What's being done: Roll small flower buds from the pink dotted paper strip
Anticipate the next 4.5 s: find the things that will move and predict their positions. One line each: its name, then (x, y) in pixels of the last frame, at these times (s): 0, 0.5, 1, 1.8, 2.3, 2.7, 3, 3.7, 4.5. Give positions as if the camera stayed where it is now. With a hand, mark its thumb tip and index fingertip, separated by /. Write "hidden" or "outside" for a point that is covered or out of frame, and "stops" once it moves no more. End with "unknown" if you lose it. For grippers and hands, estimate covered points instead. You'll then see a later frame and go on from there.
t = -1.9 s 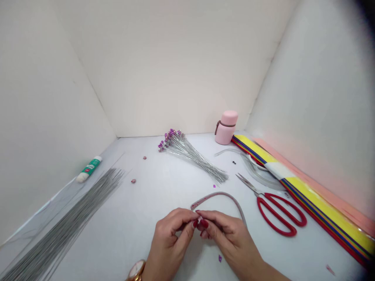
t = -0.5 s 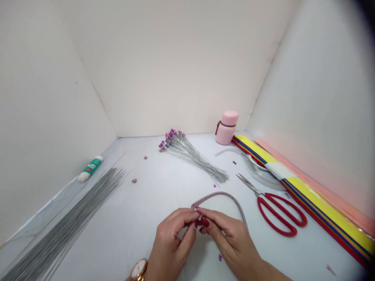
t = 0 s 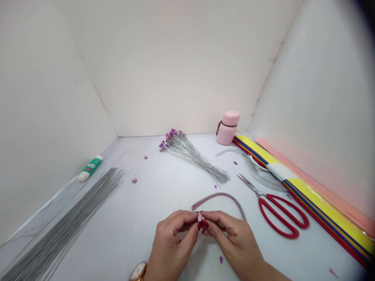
left hand: (197, 226)/(205, 221) (196, 229)/(204, 229) (196, 223)/(204, 219) (197, 225)/(204, 221) (195, 226)/(203, 225) (195, 224)/(203, 215) (193, 223)/(201, 215) (194, 225)/(202, 225) (193, 224)/(200, 223)

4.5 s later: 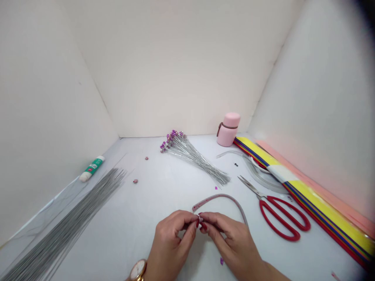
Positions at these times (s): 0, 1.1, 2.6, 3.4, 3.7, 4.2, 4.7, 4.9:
small folded pink paper bud: (200, 219) (198, 219) (199, 217) (199, 218) (200, 219) (195, 210) (133, 168) (133, 168)
bundle of pink dotted paper strips: (230, 197) (230, 197) (230, 197) (230, 197) (230, 197) (230, 197) (222, 199) (220, 203)
left hand: (193, 225)/(201, 224) (196, 226)/(203, 213) (196, 223)/(203, 216) (194, 223)/(203, 221) (193, 223)/(204, 222) (191, 216)/(196, 215) (155, 189)/(156, 177) (166, 197)/(173, 187)
right hand: (208, 225)/(199, 220) (201, 215)/(201, 233) (211, 223)/(199, 217) (209, 223)/(198, 214) (210, 224)/(199, 222) (204, 221)/(198, 210) (221, 201)/(212, 191) (217, 204)/(209, 203)

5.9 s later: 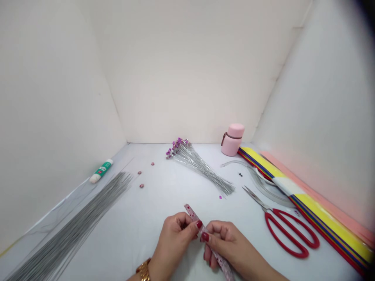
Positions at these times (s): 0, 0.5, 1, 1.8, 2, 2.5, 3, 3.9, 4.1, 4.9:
bundle of pink dotted paper strips: (217, 254) (230, 242) (235, 253) (255, 215) (230, 207) (238, 203) stops
single pink dotted paper strip: hidden (211, 243) (181, 268) (154, 247) (152, 251) (187, 218) (194, 208) (194, 216) (192, 216) (192, 219)
left hand: (200, 222)/(195, 234) (190, 211)/(196, 221) (176, 201)/(175, 212) (156, 195)/(156, 204) (161, 198)/(162, 209) (185, 225)/(189, 225) (187, 216)/(195, 216) (196, 225)/(199, 229) (193, 218)/(192, 230) (182, 208)/(183, 219)
right hand: (202, 231)/(205, 244) (214, 210)/(215, 220) (224, 209)/(229, 217) (225, 197)/(230, 206) (208, 199)/(202, 192) (201, 213)/(194, 218) (201, 211)/(202, 220) (194, 217)/(194, 214) (193, 216)/(191, 215) (201, 206)/(199, 208)

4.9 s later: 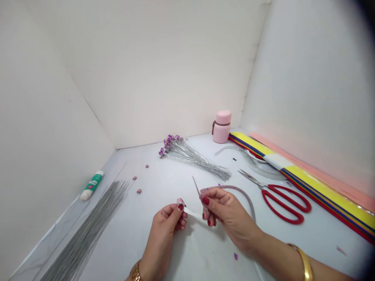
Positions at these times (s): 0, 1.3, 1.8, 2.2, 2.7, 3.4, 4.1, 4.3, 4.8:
single pink dotted paper strip: (195, 215) (192, 207) (187, 212) (197, 222) (198, 205) (202, 200) stops
left hand: (184, 205)/(187, 216) (181, 204)/(184, 212) (187, 209)/(190, 218) (195, 220)/(201, 231) (196, 222)/(200, 236) (196, 224)/(199, 240) (196, 221)/(201, 235) (196, 219)/(202, 228) (196, 224)/(203, 229)
right hand: (202, 199)/(200, 201) (195, 220)/(203, 229) (190, 222)/(197, 229) (193, 212)/(195, 221) (202, 195)/(201, 206) (202, 195)/(201, 209) (196, 204)/(199, 216) (197, 204)/(202, 216) (197, 200)/(198, 213)

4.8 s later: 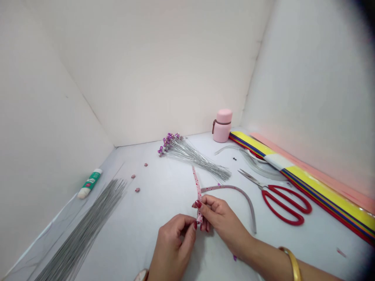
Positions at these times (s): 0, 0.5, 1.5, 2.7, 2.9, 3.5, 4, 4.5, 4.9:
single pink dotted paper strip: (199, 199) (200, 201) (199, 202) (194, 203) (192, 204) (193, 203) (190, 204) (192, 212) (189, 213)
left hand: (195, 224)/(202, 230) (196, 221)/(200, 230) (197, 227)/(198, 227) (195, 220)/(198, 229) (194, 219)/(196, 232) (197, 226)/(202, 239) (192, 218)/(193, 230) (194, 219)/(195, 231) (187, 217)/(189, 230)
right hand: (196, 201)/(197, 213) (196, 207)/(204, 224) (195, 208)/(202, 223) (194, 208)/(200, 222) (194, 208)/(199, 223) (194, 209)/(199, 220) (199, 207)/(191, 198) (195, 212)/(192, 221) (196, 210)/(191, 220)

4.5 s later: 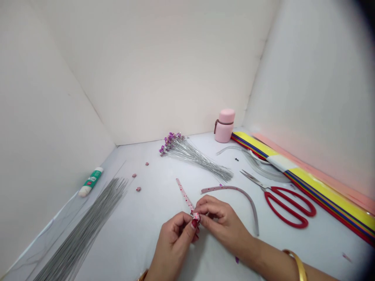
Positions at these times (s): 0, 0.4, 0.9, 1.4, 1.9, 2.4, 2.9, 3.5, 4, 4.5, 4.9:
single pink dotted paper strip: (194, 213) (191, 214) (196, 224) (192, 221) (192, 220) (196, 225) (195, 221) (196, 220) (194, 222) (194, 220) (194, 217)
left hand: (196, 220)/(197, 232) (189, 218)/(191, 231) (192, 218)/(198, 221) (190, 214)/(192, 219) (189, 214)/(191, 219) (189, 222)/(194, 220) (192, 217)/(194, 216) (191, 224)/(197, 215) (190, 213)/(193, 217) (187, 218)/(194, 217) (192, 215)/(195, 212)
right hand: (198, 213)/(194, 222) (198, 211)/(193, 221) (196, 215)/(197, 232) (193, 221)/(194, 231) (191, 225)/(194, 235) (194, 219)/(192, 231) (194, 216)/(191, 228) (194, 213)/(191, 225) (192, 216)/(191, 226) (194, 214)/(191, 228) (196, 212)/(191, 223)

